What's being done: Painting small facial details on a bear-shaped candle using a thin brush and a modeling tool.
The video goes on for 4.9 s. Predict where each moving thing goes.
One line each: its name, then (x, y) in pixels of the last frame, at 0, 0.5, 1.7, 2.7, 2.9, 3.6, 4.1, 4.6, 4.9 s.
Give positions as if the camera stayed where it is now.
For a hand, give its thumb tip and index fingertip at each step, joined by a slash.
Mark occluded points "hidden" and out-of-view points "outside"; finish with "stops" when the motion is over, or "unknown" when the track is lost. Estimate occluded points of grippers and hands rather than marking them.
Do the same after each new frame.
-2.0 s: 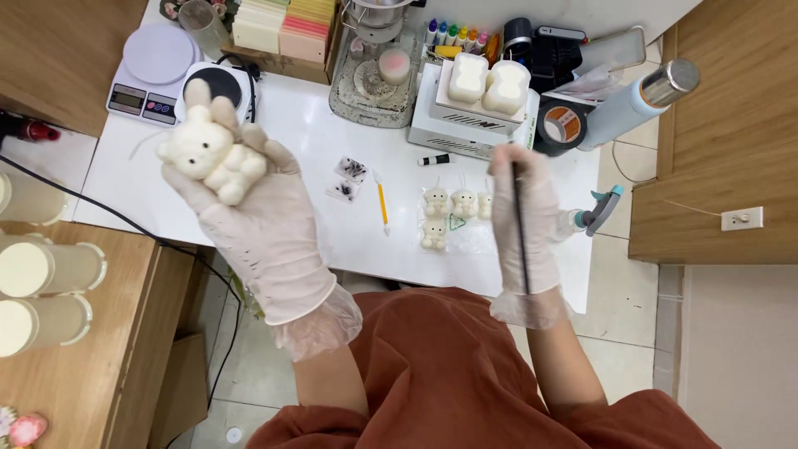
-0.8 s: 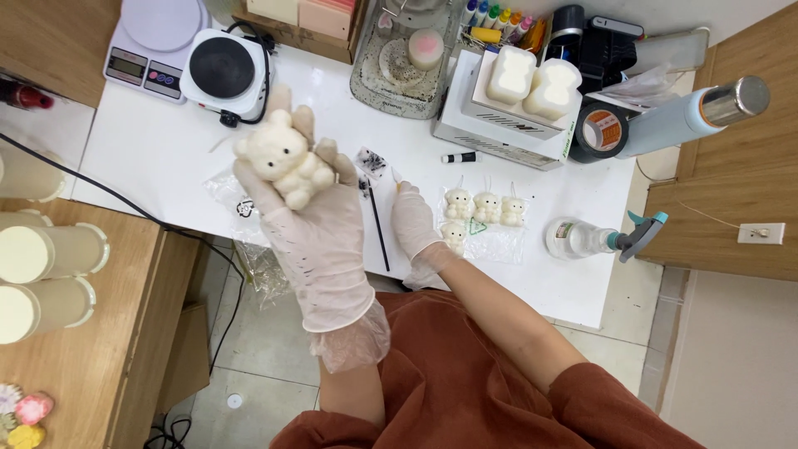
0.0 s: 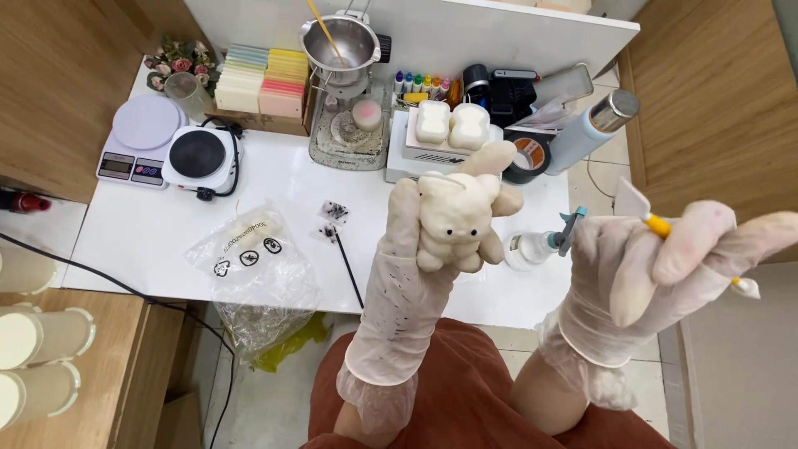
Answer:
white bear-shaped candle: (456, 222) (471, 224) (498, 241) stops
yellow modeling tool with white tips: (686, 243) (647, 235) (728, 276) (723, 269) (721, 269) (724, 270) stops
left hand: (387, 182)/(485, 175) (413, 182)/(500, 169) (442, 197)/(533, 187) stops
right hand: (770, 274)/(661, 243) (618, 205)/(588, 203) (627, 245)/(585, 253) (618, 250)/(585, 254) stops

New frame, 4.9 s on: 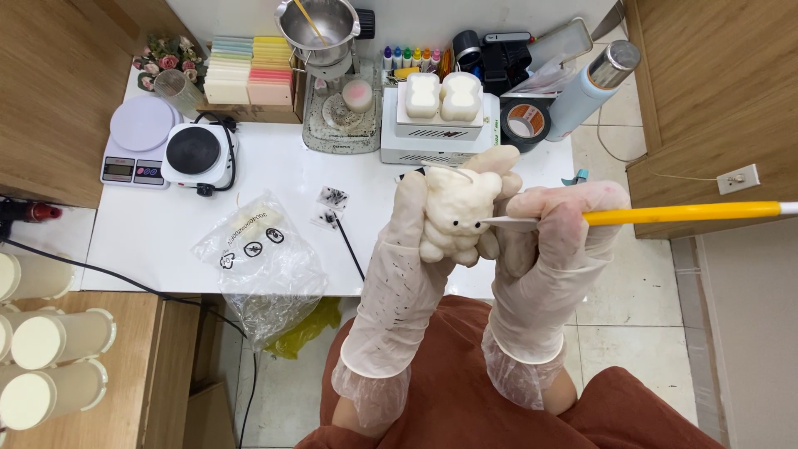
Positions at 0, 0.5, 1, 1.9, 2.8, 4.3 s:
white bear-shaped candle: (459, 215) (460, 214) (460, 214) (428, 202) (434, 206) (440, 207)
yellow modeling tool with white tips: (655, 213) (655, 213) (656, 213) (641, 255) (636, 257) (643, 254)
left hand: (397, 171)/(495, 157) (397, 170)/(496, 157) (397, 169)/(495, 155) (359, 186)/(435, 124) (359, 191)/(437, 124) (370, 193)/(446, 135)
right hand: (578, 211)/(548, 221) (578, 205)/(547, 219) (578, 204)/(545, 218) (552, 213)/(538, 225) (538, 215)/(532, 219) (552, 216)/(539, 221)

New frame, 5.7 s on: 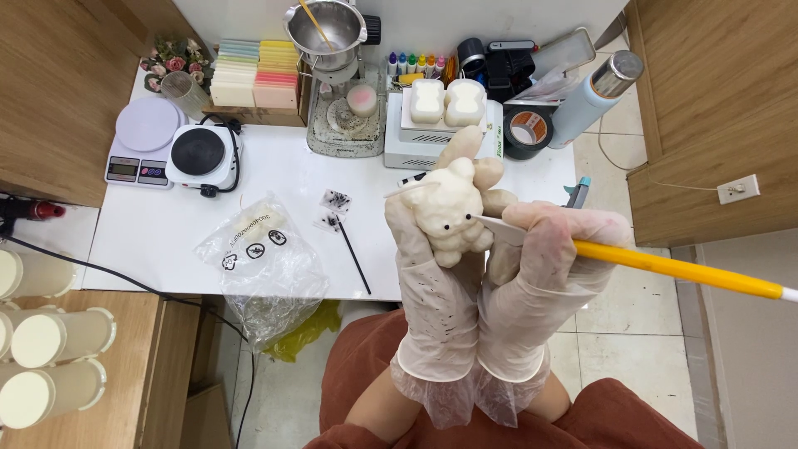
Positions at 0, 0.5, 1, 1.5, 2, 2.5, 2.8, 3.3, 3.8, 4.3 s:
white bear-shaped candle: (451, 213) (452, 213) (454, 213) (455, 212) (454, 212) (440, 197) (393, 180) (397, 174) (390, 169) (383, 164)
yellow modeling tool with white tips: (648, 262) (648, 261) (651, 261) (653, 263) (653, 260) (640, 223) (584, 261) (518, 272) (486, 290) (520, 298)
left hand: (385, 197)/(458, 144) (385, 197)/(459, 143) (386, 201)/(457, 150) (390, 205)/(463, 170) (386, 200)/(464, 161) (374, 183)/(449, 146) (331, 177)/(397, 134) (354, 170)/(400, 141) (369, 171)/(375, 136) (361, 163)/(367, 131)
right hand: (565, 226)/(549, 230) (567, 227)/(548, 230) (569, 224)/(549, 230) (569, 224)/(549, 231) (566, 221)/(547, 229) (570, 200)/(532, 210) (522, 232)/(504, 228) (438, 246)/(438, 245) (403, 243)/(405, 237) (420, 256)/(426, 253)

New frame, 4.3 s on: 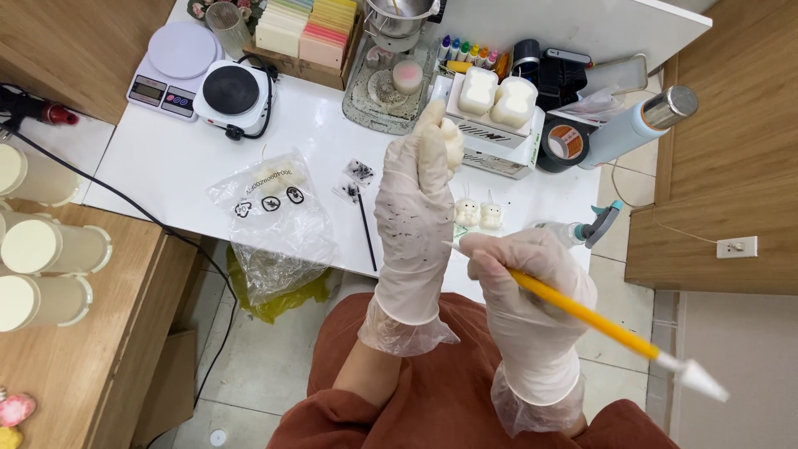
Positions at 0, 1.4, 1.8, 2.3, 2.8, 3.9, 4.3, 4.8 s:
white bear-shaped candle: (451, 145) (508, 187) (511, 213) (513, 236) (507, 256) (464, 243) stops
yellow modeling tool with white tips: (576, 309) (696, 277) (561, 249) (527, 261) (513, 274) (470, 262) (488, 266) (552, 247)
left hand: (433, 139)/(440, 107) (454, 142)/(531, 155) (479, 176)/(529, 191) (480, 204)/(511, 218) (386, 218)/(420, 230) (387, 218)/(421, 231) (373, 212)/(409, 222) (300, 213)/(339, 213)
right hand: (476, 246)/(482, 245) (651, 215)/(626, 206) (500, 259)/(561, 197) (491, 258)/(531, 217) (488, 273)/(512, 244) (454, 263)/(471, 237) (472, 263)/(494, 238) (540, 221)/(553, 211)

